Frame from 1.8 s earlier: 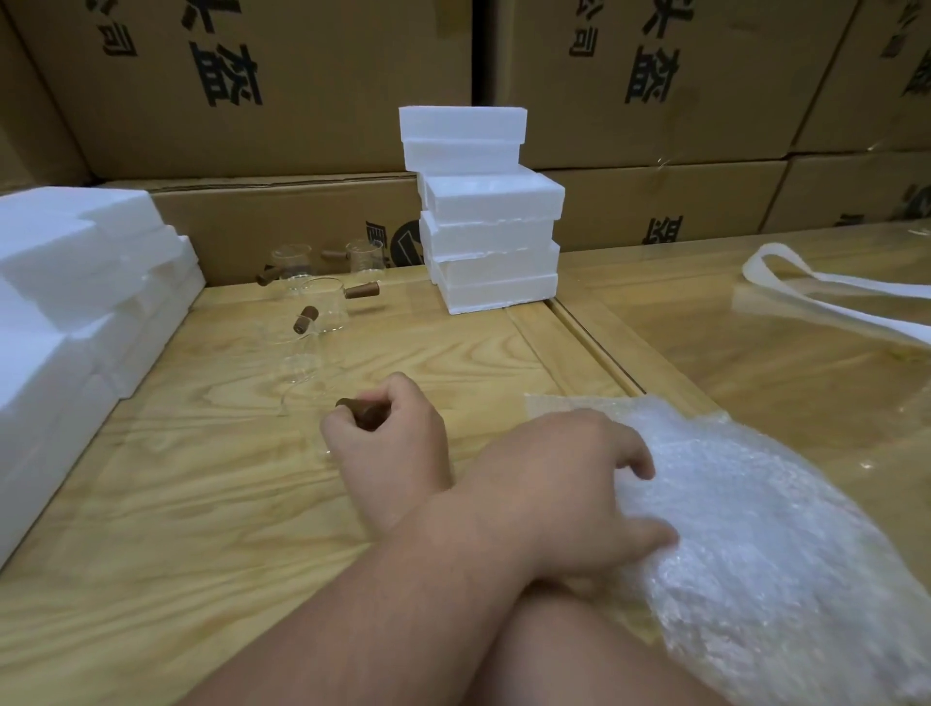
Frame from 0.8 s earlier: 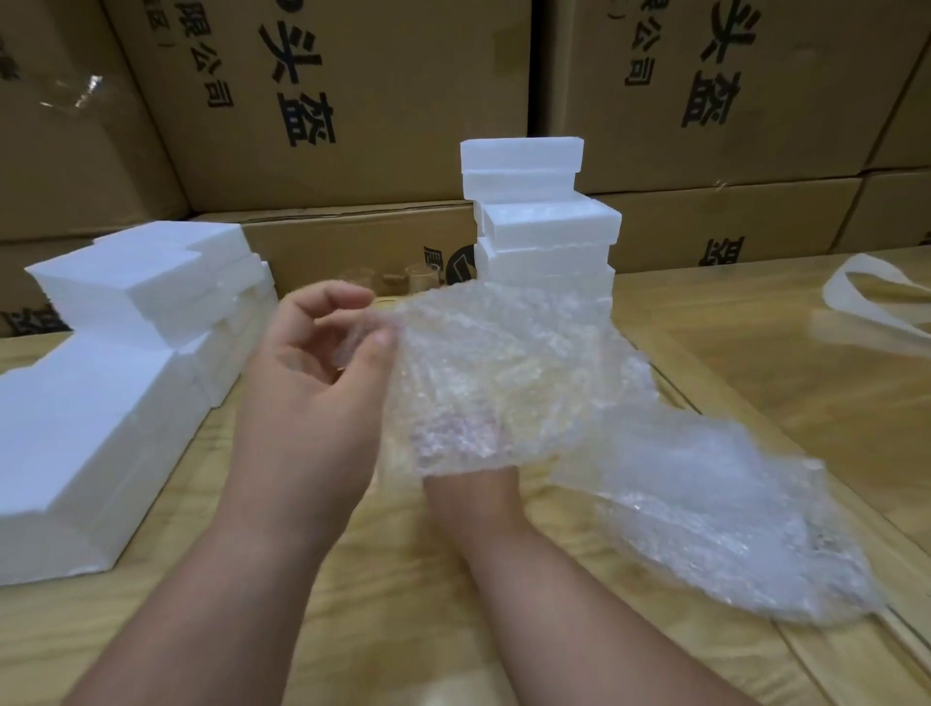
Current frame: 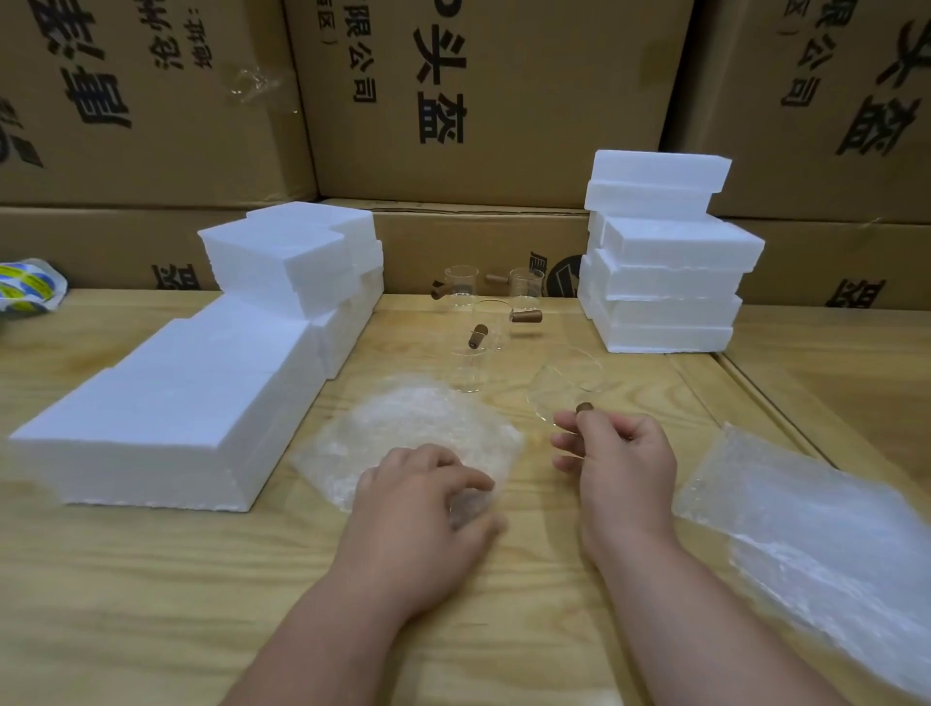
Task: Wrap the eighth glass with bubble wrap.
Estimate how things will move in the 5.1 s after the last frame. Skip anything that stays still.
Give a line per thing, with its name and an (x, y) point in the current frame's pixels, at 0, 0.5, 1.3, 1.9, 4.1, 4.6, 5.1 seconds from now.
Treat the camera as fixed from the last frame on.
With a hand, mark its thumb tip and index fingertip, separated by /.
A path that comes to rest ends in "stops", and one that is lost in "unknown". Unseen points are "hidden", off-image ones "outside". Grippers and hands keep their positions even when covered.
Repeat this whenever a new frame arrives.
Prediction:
glass cup with wooden handle: (567, 390) (571, 388) (571, 380) (573, 361) hidden (441, 425) (402, 434)
bubble wrap sheet: (407, 441) (418, 441) (434, 456) (419, 472) hidden (478, 454) (438, 431)
left hand: (508, 509)/(498, 476) (486, 456)/(489, 431) (504, 475)/(488, 460) (492, 503)/(477, 516) unknown
right hand: (583, 418)/(590, 415) (591, 417)/(597, 416) (584, 411)/(593, 411) (574, 400)/(565, 387) unknown

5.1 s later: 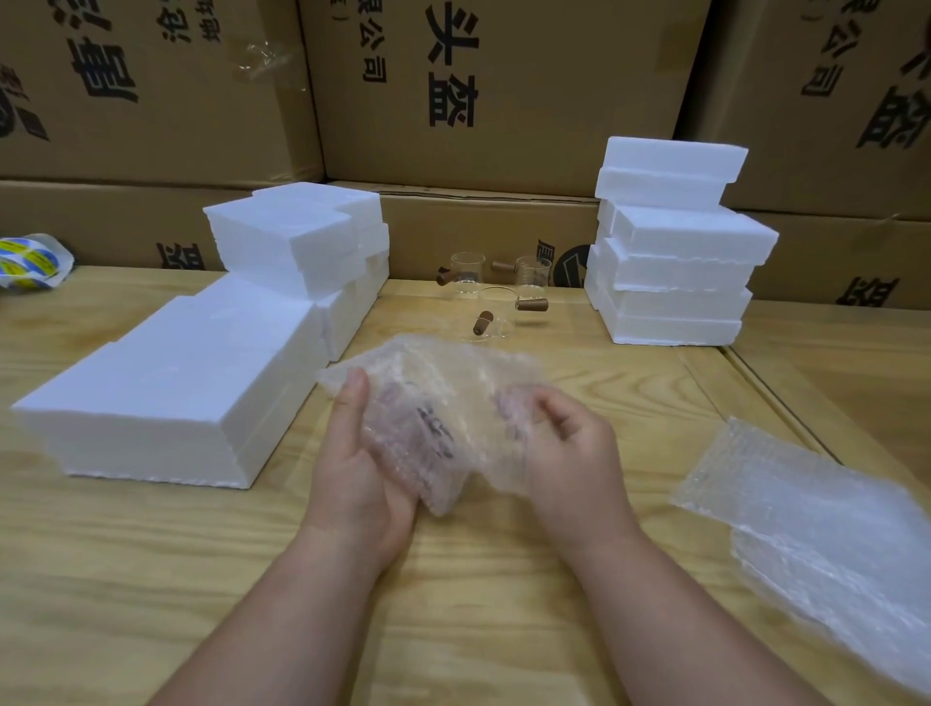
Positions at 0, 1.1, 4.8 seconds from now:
glass cup with wooden handle: (404, 415) (500, 413) (479, 426)
bubble wrap sheet: (441, 412) (518, 384) (482, 426)
left hand: (365, 368)/(427, 360) (472, 440)/(485, 391) (465, 439)/(466, 403)
right hand: (508, 389)/(497, 400) (595, 362)/(586, 369) (482, 423)/(502, 378)

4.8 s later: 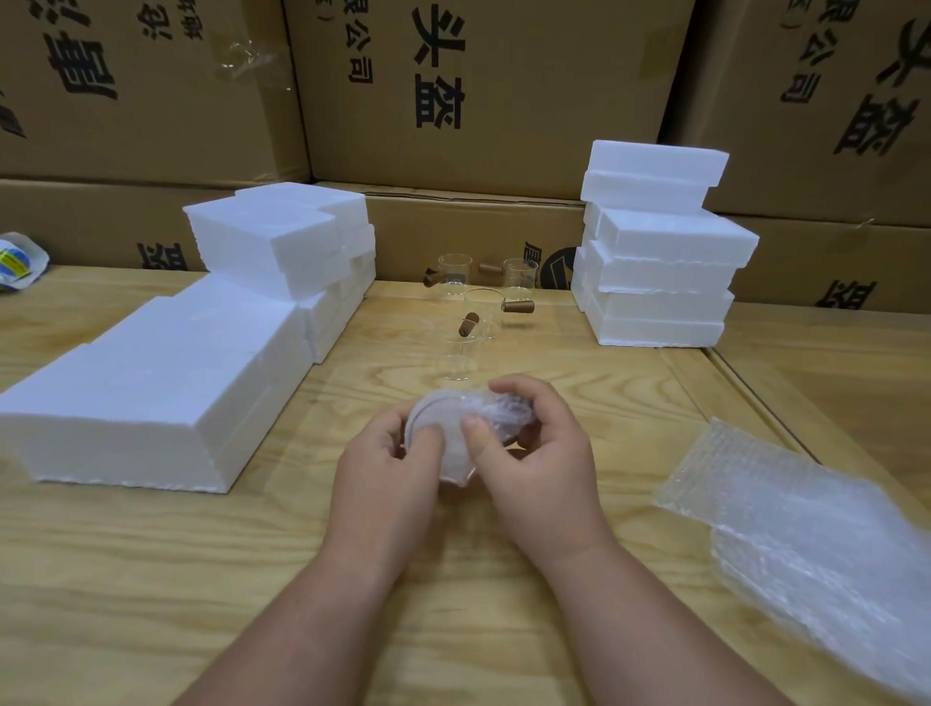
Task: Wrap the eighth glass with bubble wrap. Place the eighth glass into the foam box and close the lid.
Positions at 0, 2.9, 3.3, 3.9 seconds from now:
glass cup with wooden handle: (461, 428) (376, 373) (321, 368) (379, 353)
bubble wrap sheet: (464, 428) (382, 378) (326, 368) (380, 354)
white foam box base: (646, 189) (522, 171) (474, 456) (505, 460)
white foam box lid: (658, 162) (552, 111) (514, 395) (510, 382)
left hand: (447, 441)/(449, 405) (428, 416)/(360, 350) (354, 375)/(283, 350) (382, 376)/(312, 342)
right hand: (464, 425)/(483, 380) (531, 220)/(504, 131) (417, 526)/(390, 394) (518, 437)/(538, 337)

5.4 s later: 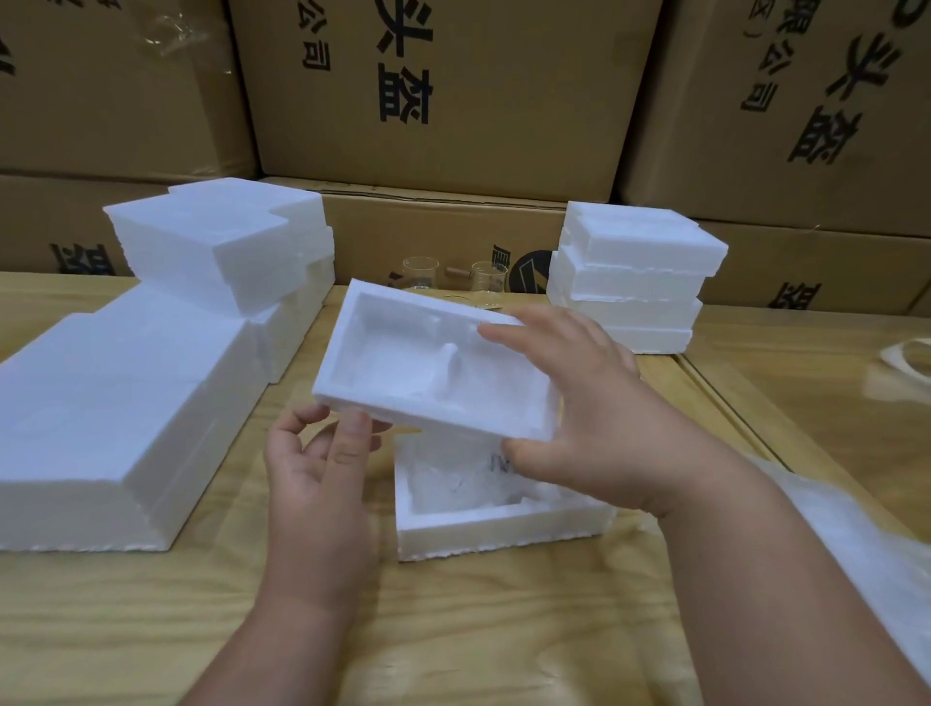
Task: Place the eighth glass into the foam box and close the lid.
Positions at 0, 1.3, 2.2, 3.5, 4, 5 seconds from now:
white foam box base: (498, 499) (498, 499) (508, 514) (440, 446) (428, 452) (71, 347)
white foam box lid: (441, 364) (492, 383) (500, 445) (429, 380) (422, 384) (109, 262)
left hand: (350, 414)/(331, 397) (399, 432)/(391, 402) (421, 463)/(399, 382) (333, 406)/(363, 381) (323, 411)/(302, 373) (293, 414)/(332, 402)
right hand: (507, 447)/(476, 324) (577, 334)/(558, 330) (562, 406)/(530, 384) (508, 344)/(512, 329) (535, 352)/(505, 345) (201, 265)/(203, 284)

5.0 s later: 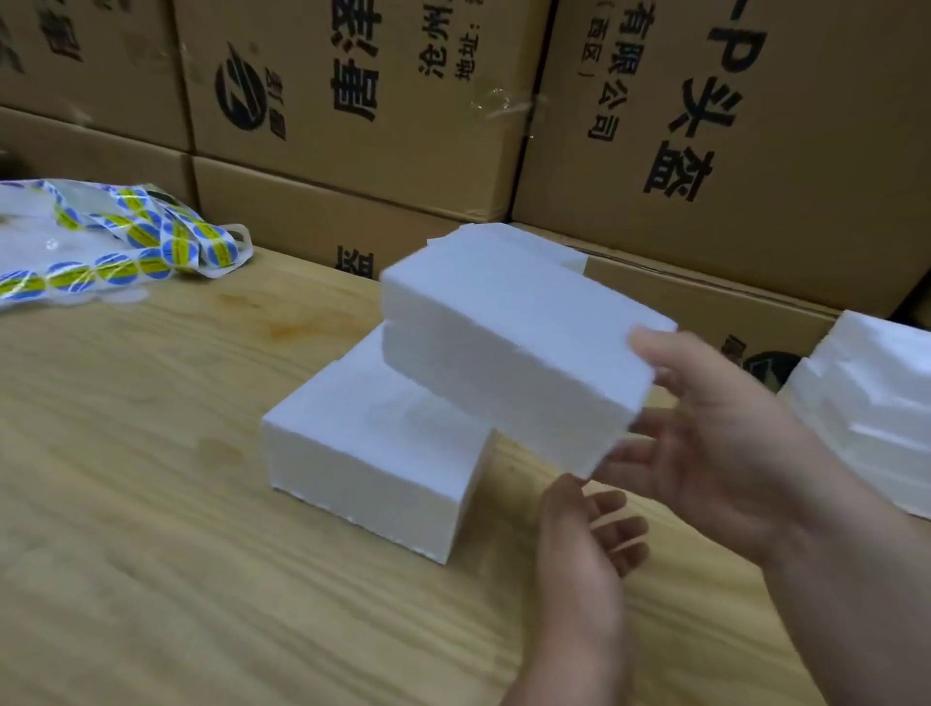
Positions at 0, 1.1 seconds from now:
white foam box base: (502, 393) (448, 331)
white foam box lid: (524, 320) (459, 279)
right hand: (616, 347)/(584, 354) (520, 277)/(523, 294)

